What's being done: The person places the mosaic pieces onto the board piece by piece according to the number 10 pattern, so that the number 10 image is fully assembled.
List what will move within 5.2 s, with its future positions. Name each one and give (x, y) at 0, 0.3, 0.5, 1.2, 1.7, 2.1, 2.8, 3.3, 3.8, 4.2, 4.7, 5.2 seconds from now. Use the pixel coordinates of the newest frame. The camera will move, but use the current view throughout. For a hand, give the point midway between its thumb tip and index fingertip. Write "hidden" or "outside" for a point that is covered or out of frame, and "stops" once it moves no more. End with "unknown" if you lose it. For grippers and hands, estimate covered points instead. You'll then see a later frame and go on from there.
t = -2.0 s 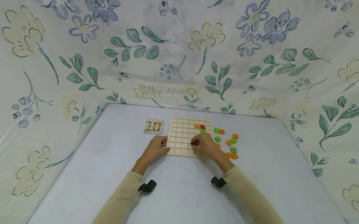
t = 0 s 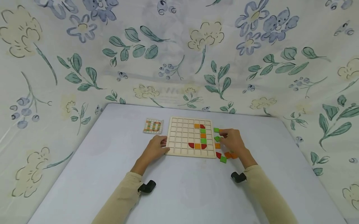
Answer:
green square tile: (233, 140) (233, 140) (231, 140) (232, 140) (231, 137) (213, 135) (192, 139) stops
right hand: (209, 136) (222, 133) (222, 136) (222, 139) (219, 136) (202, 134) (181, 138) (181, 139) (182, 138) (197, 133) (213, 137) (217, 142)

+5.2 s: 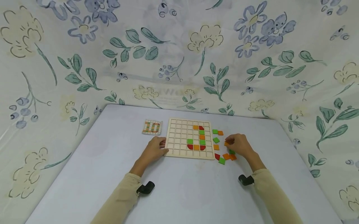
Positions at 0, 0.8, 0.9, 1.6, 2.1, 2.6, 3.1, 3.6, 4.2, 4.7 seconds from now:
orange square tile: (227, 144) (220, 139) (215, 138) (192, 135) stops
right hand: (216, 143) (207, 139) (203, 138) (181, 136) (180, 135) (179, 135) (194, 129) (206, 131) stops

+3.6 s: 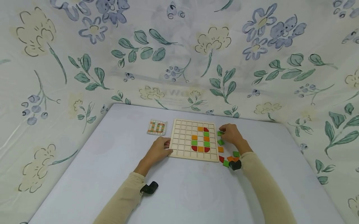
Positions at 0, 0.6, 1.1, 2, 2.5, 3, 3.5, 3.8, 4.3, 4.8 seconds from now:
green square tile: (220, 133) (220, 133) (219, 132) (198, 131) (195, 132) stops
right hand: (211, 132) (210, 133) (209, 132) (188, 130) (186, 131) (187, 130) (204, 133) (208, 144) (210, 157) (210, 156)

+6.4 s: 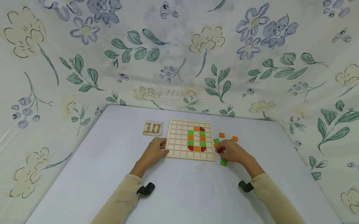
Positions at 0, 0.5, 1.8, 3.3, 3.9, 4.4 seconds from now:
red quarter-circle tile: (219, 151) (210, 137) (191, 128) stops
right hand: (208, 152) (198, 138) (180, 128) (179, 128) (189, 126) (209, 131)

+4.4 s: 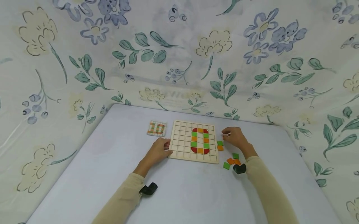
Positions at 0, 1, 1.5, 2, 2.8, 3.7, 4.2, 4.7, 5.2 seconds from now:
orange square tile: hidden (225, 137) (211, 132) (188, 129) (177, 128) stops
right hand: (213, 134) (214, 137) (200, 131) (178, 128) (167, 128) (171, 125) (208, 128) (224, 138) (210, 142)

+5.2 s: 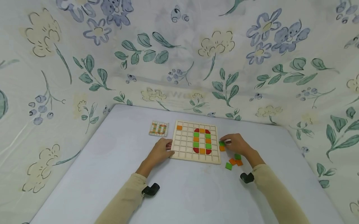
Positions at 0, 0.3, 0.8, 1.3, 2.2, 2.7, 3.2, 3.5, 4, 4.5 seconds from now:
green square tile: (222, 144) (224, 143) (227, 142) (222, 137) (188, 127) (185, 128) stops
right hand: (212, 142) (215, 143) (215, 142) (210, 136) (177, 128) (174, 128) (172, 129) (179, 128) (212, 133) (229, 140)

